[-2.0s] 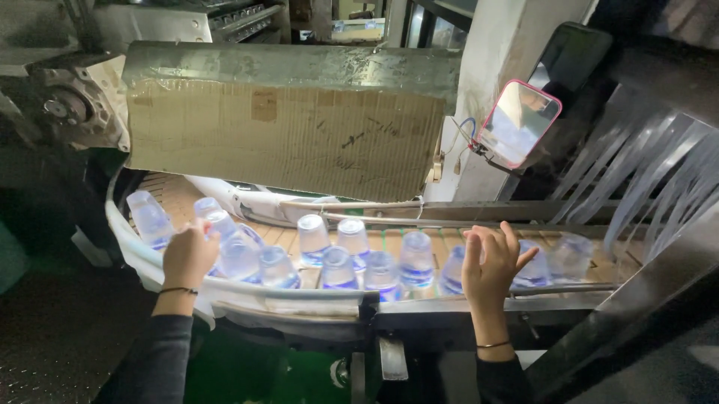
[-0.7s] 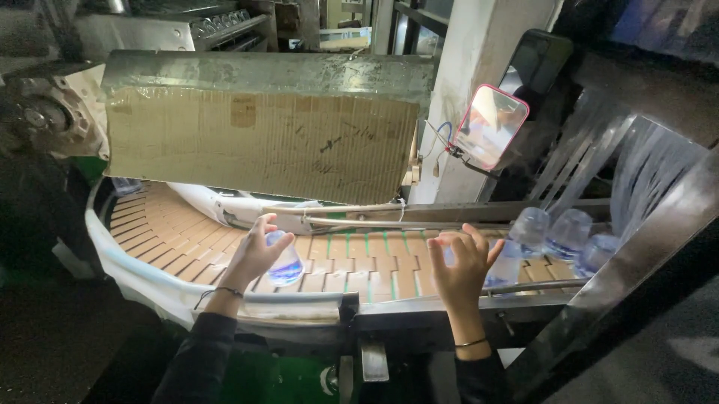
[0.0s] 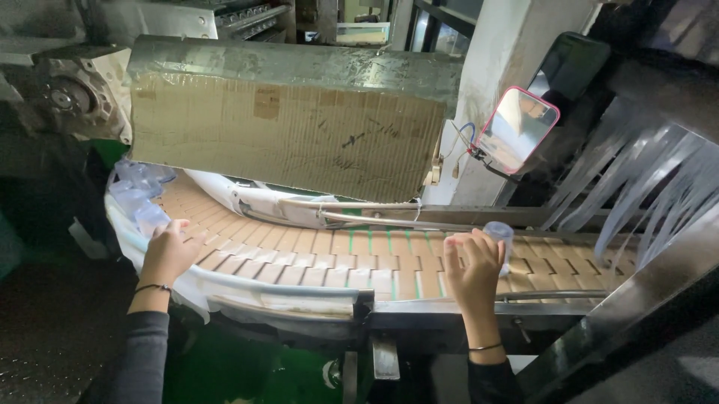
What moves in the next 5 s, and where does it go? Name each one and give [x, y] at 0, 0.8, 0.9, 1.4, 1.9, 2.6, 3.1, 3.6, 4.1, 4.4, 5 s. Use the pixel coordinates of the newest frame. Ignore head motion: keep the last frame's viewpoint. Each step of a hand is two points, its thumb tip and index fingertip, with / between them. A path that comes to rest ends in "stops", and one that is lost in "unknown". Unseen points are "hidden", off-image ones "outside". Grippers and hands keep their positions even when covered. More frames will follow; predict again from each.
clear plastic water cup with blue lid: hidden hidden hidden hidden [353, 256] [280, 245] [377, 236] [377, 236] hidden hidden hidden
clear plastic water cup with blue lid: hidden hidden hidden hidden hidden hidden hidden hidden [414, 280] [499, 275] [497, 236]
left hand: [208, 237]/[188, 227] [235, 240]/[221, 231] [252, 251]/[242, 244] [199, 228]/[194, 220] [342, 248]/[337, 228] [284, 238]/[275, 218] [252, 224]/[245, 224] [235, 227]/[231, 222] [377, 274]/[405, 255] [355, 290]/[370, 271] [319, 261]/[301, 243]
right hand: [448, 242]/[451, 245] [448, 241]/[450, 245] [448, 241]/[450, 245] [451, 242]/[453, 247] [459, 243]/[459, 250] [431, 249]/[441, 249] [443, 248]/[446, 250] [442, 246]/[444, 249] [424, 251]/[433, 241] [485, 266]/[489, 242] [477, 251]/[530, 212]

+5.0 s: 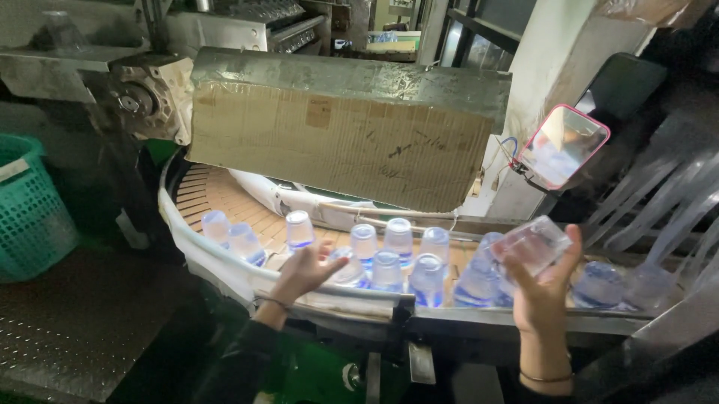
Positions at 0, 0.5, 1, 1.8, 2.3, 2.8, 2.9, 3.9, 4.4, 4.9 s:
clear plastic water cup with blue lid: [530, 247] [474, 256] [564, 261] hidden hidden hidden hidden hidden hidden hidden
clear plastic water cup with blue lid: [346, 269] [392, 246] [306, 240] [571, 266] hidden hidden hidden hidden hidden hidden
clear plastic water cup with blue lid: hidden hidden hidden hidden hidden hidden hidden [436, 253] [344, 258] [471, 277]
clear plastic water cup with blue lid: hidden hidden hidden hidden hidden hidden hidden [564, 266] [529, 247] [514, 261]
left hand: [348, 261]/[330, 243] [382, 232]/[374, 217] [307, 233]/[301, 219] [241, 240]/[230, 228] [339, 256]/[337, 239] [300, 255]/[293, 243] [294, 254]/[293, 244] [431, 271]/[426, 232] [358, 260]/[341, 239] [276, 247]/[260, 232]
right hand: [508, 260]/[565, 225] [458, 263]/[492, 230] [537, 282]/[559, 255] [508, 264]/[518, 252] [512, 265]/[513, 261] [525, 265]/[526, 264] [532, 264]/[534, 265] [544, 286]/[531, 263] [527, 246]/[565, 217] [506, 253]/[516, 241]

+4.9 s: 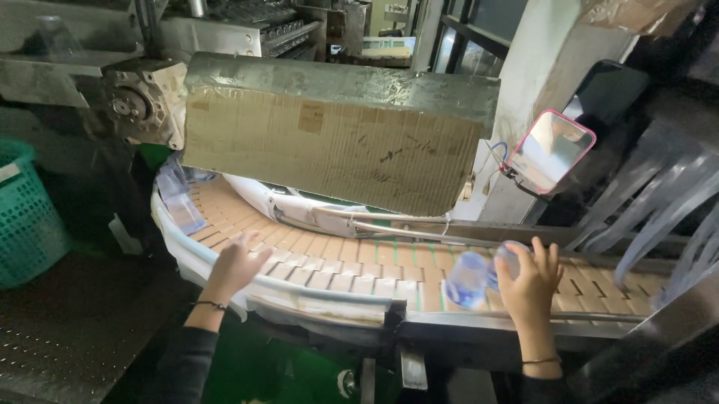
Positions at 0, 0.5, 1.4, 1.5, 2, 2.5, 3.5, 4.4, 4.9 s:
left hand: [277, 251]/[261, 236] [296, 248]/[278, 243] [267, 214]/[261, 210] [250, 209]/[245, 205] [258, 220]/[247, 220] [265, 218]/[253, 221] [269, 217]/[259, 217] [253, 217]/[247, 220] [253, 220]/[247, 220]
right hand: [501, 256]/[511, 245] [498, 259]/[501, 255] [503, 253]/[508, 255] [493, 258]/[501, 253] [513, 258]/[515, 261] [483, 271]/[499, 255] [500, 260]/[503, 254] [485, 273]/[489, 252] [512, 246]/[514, 237]

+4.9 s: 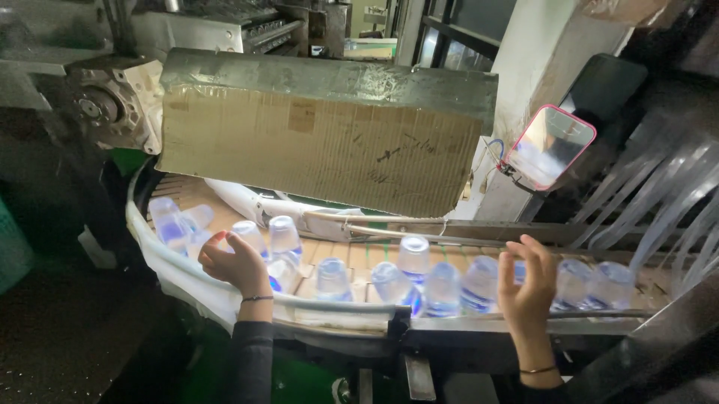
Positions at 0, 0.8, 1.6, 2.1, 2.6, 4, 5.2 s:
clear plastic water cup with blue lid: hidden [380, 278] [461, 265] [604, 260] hidden hidden hidden
right hand: [502, 255]/[504, 246] [542, 248]/[559, 228] [456, 274]/[466, 240] [449, 278]/[456, 254] [465, 258]/[463, 245] [420, 255]/[419, 245] [488, 264]/[498, 249]

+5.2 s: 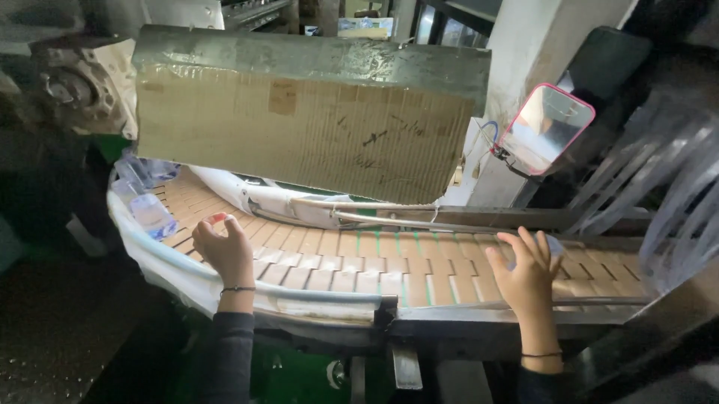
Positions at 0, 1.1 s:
left hand: [225, 218]/[221, 217] [229, 205]/[223, 202]
right hand: [491, 248]/[501, 233] [505, 231]/[498, 226]

